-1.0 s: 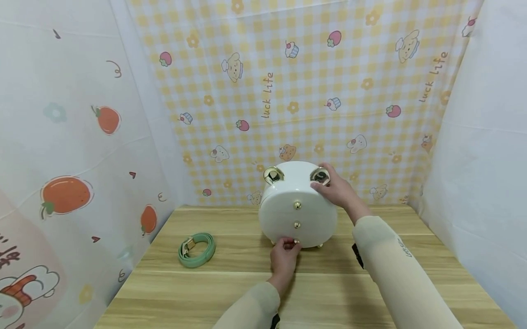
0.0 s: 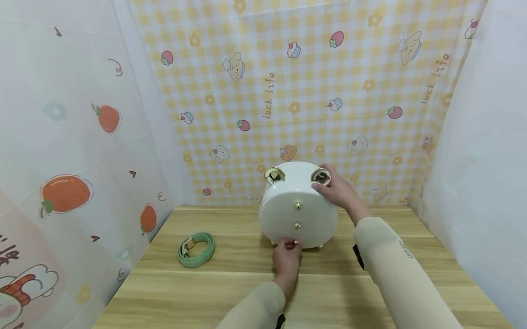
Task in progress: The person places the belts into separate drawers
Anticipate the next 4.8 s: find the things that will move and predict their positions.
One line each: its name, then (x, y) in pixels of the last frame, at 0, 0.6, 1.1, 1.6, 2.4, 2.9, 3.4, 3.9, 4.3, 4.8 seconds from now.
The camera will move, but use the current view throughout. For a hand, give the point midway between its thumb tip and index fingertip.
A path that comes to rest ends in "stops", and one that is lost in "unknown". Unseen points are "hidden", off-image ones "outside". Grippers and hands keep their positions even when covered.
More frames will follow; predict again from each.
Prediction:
cream drawer with gold knob: (298, 239) (298, 240) (298, 244) (298, 250) (299, 256) (299, 261) stops
left hand: (296, 246) (296, 248) (296, 257) (298, 267) (298, 277) (298, 285) (298, 289) (295, 287) (287, 267) (272, 237)

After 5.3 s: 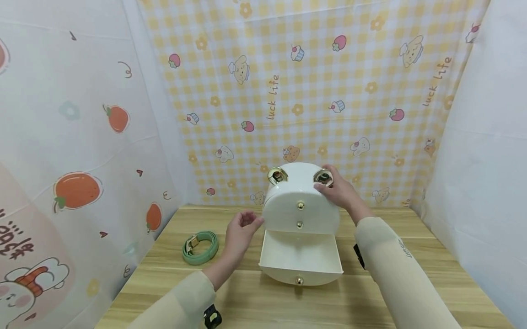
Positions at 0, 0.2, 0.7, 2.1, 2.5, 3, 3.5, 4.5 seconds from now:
left hand: (255, 217) (245, 212) (221, 209) (178, 234) (178, 244) (184, 251) (187, 252) (190, 252)

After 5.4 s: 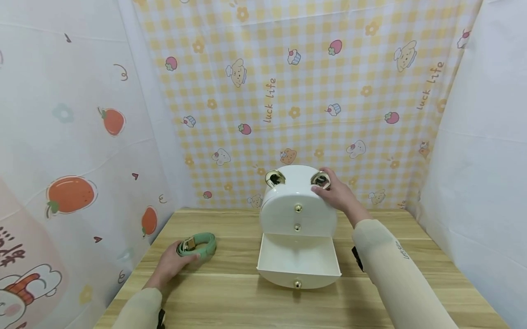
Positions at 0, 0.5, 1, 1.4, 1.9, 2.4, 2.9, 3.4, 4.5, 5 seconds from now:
coiled green belt: (197, 246) (198, 237) (203, 229) (212, 225) (226, 224) (244, 227) (264, 238) (279, 245) (297, 250) (299, 250)
left hand: (186, 250) (187, 241) (193, 233) (202, 229) (216, 227) (234, 230) (255, 240) (270, 246) (290, 252) (292, 251)

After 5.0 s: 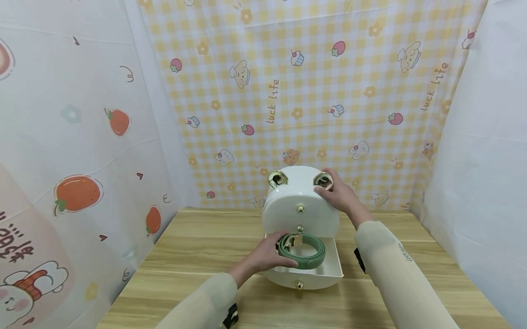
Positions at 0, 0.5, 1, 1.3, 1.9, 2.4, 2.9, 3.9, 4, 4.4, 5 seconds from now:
left hand: (295, 252) (299, 253) (301, 255) (300, 257) (298, 256) (291, 249) (290, 241) (288, 243) (287, 245) (287, 257) (291, 278)

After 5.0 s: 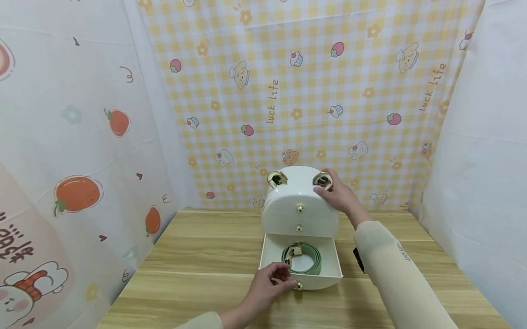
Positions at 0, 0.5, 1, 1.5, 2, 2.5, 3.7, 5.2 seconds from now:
cream drawer with gold knob: (301, 264) (301, 264) (301, 264) (301, 264) (301, 264) (301, 261) (300, 252) (300, 245)
left hand: (291, 278) (291, 287) (293, 291) (295, 291) (297, 291) (298, 286) (297, 268) (298, 254)

